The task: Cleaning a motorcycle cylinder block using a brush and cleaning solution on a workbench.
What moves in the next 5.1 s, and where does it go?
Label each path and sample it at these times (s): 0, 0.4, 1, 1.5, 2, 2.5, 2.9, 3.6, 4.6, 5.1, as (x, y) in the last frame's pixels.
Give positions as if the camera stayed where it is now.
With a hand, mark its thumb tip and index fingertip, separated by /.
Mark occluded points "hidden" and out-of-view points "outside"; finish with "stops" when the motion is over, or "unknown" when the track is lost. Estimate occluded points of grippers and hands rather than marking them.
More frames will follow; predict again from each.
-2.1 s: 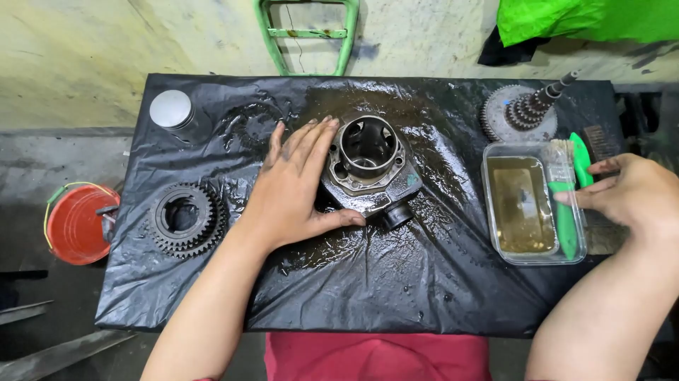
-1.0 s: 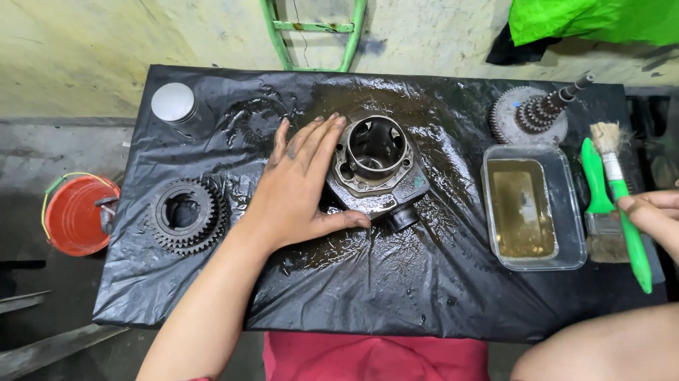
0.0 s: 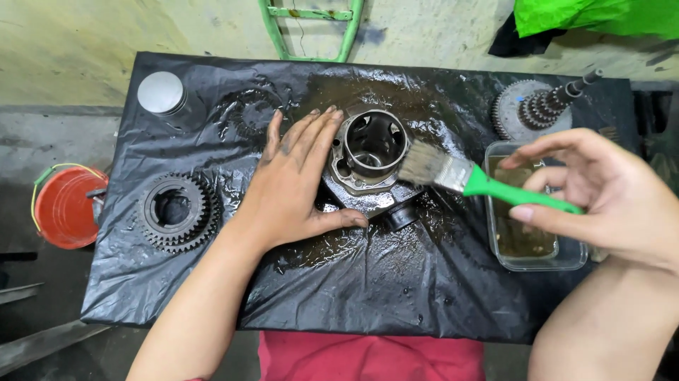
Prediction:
narrow green-handled paintbrush: (492, 187) (495, 161) (511, 146) (517, 149) (504, 170) (487, 171) (507, 130) (502, 171) (490, 176) (461, 188)
right hand: (522, 219)/(520, 160) (539, 158)/(543, 125) (552, 133)/(574, 122) (560, 141)/(586, 132) (546, 157)/(570, 145) (536, 153)/(554, 143) (549, 130)/(569, 125) (543, 161)/(568, 156) (533, 168)/(559, 161) (496, 188)/(518, 166)

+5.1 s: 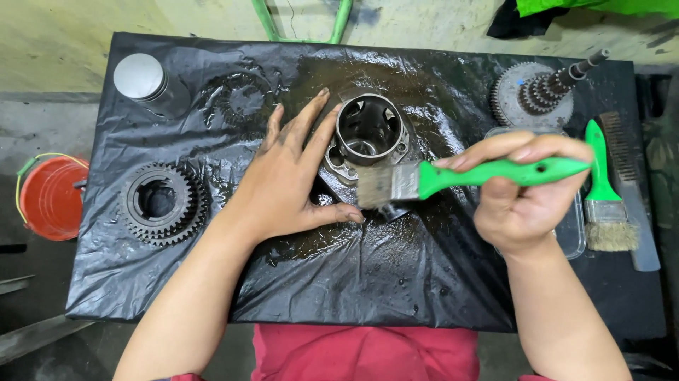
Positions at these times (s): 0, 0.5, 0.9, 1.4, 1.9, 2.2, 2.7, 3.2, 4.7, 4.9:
narrow green-handled paintbrush: (463, 176) (472, 172) (511, 168) (508, 163) (499, 155) (512, 141) (515, 138) (523, 133) (514, 125) (500, 136)
right hand: (500, 176)/(524, 152) (520, 159)/(544, 144) (563, 157)/(582, 149) (553, 153)/(580, 145) (544, 138)/(568, 129) (553, 125)/(578, 119) (556, 119)/(582, 116) (561, 118)/(590, 113) (544, 135)/(570, 111) (529, 146)/(550, 117)

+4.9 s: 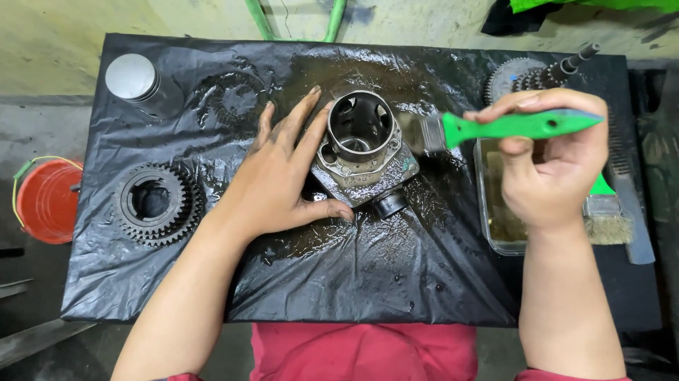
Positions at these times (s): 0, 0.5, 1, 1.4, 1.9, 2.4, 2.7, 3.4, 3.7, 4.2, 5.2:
narrow green-handled paintbrush: (488, 129) (477, 169) (425, 187) (467, 157) (442, 163) (466, 150) (492, 119) (477, 122) (458, 122) (465, 129) (442, 195)
left hand: (354, 218)/(330, 103) (353, 218)/(329, 103) (338, 232)/(334, 121) (355, 226)/(319, 96) (353, 227)/(300, 92) (351, 227)/(299, 89) (352, 226)/(300, 89) (352, 226)/(299, 90) (351, 225)/(300, 90) (351, 225)/(299, 89) (351, 225)/(289, 88)
right hand: (515, 138)/(537, 108) (506, 188)/(529, 146) (437, 217)/(465, 180) (497, 145)/(529, 129) (469, 154)/(498, 138) (492, 131)/(526, 116) (529, 97)/(555, 91) (503, 115)/(544, 112) (475, 130)/(516, 122) (490, 132)/(527, 129) (457, 205)/(491, 194)

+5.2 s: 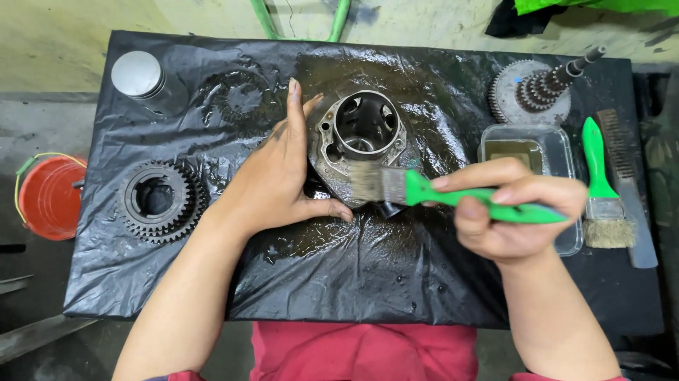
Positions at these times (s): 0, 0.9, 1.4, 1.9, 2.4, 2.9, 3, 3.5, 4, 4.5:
narrow green-handled paintbrush: (448, 196) (484, 171) (478, 186) (400, 192) (521, 136) (486, 120) (481, 117) (493, 143) (447, 122) (456, 120)
right hand: (462, 206)/(497, 196) (520, 146)/(562, 151) (490, 208)/(556, 182) (407, 229)/(444, 210) (548, 122)/(600, 133) (508, 119)/(554, 125) (498, 121)/(544, 123) (528, 126)/(562, 125) (454, 140)/(479, 134) (485, 131)/(504, 120)

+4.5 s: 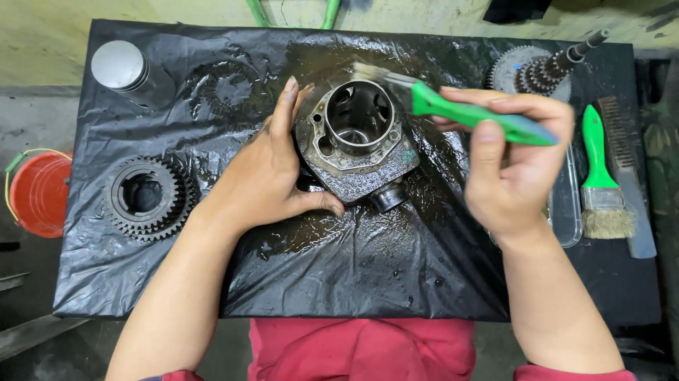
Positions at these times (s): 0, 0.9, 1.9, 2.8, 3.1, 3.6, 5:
narrow green-handled paintbrush: (452, 110) (483, 175) (357, 205) (384, 212) (467, 195) (487, 149) (448, 96)
left hand: (343, 216)/(290, 86) (343, 216)/(290, 85) (337, 205)/(253, 74) (337, 206)/(252, 73) (336, 207)/(257, 75) stops
right hand: (482, 122)/(503, 110) (526, 180)/(543, 166) (355, 238)/(368, 223) (400, 254)/(404, 248) (488, 211)/(526, 218) (541, 131)/(579, 135) (473, 111)/(493, 98)

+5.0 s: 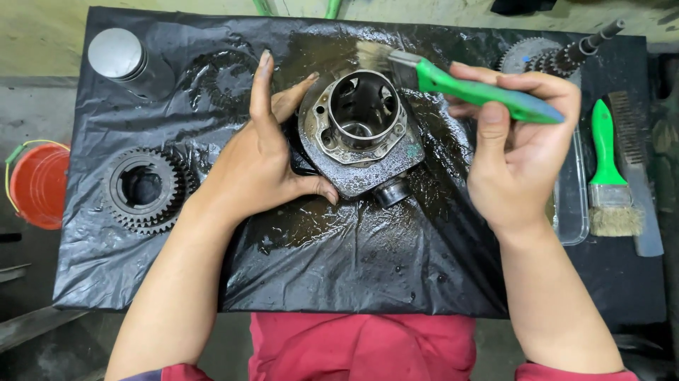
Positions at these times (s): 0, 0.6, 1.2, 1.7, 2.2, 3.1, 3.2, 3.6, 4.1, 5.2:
narrow green-handled paintbrush: (458, 87) (505, 154) (517, 152) (485, 159) (478, 167) (495, 103) (502, 122) (497, 118) (469, 112) (470, 112)
right hand: (484, 103)/(506, 90) (549, 149)/(578, 149) (589, 142)/(612, 135) (533, 143)/(559, 134) (527, 163)/(552, 148) (548, 103)/(572, 104) (571, 113)/(585, 111) (549, 112)/(569, 103) (493, 132)/(509, 108) (498, 128)/(508, 110)

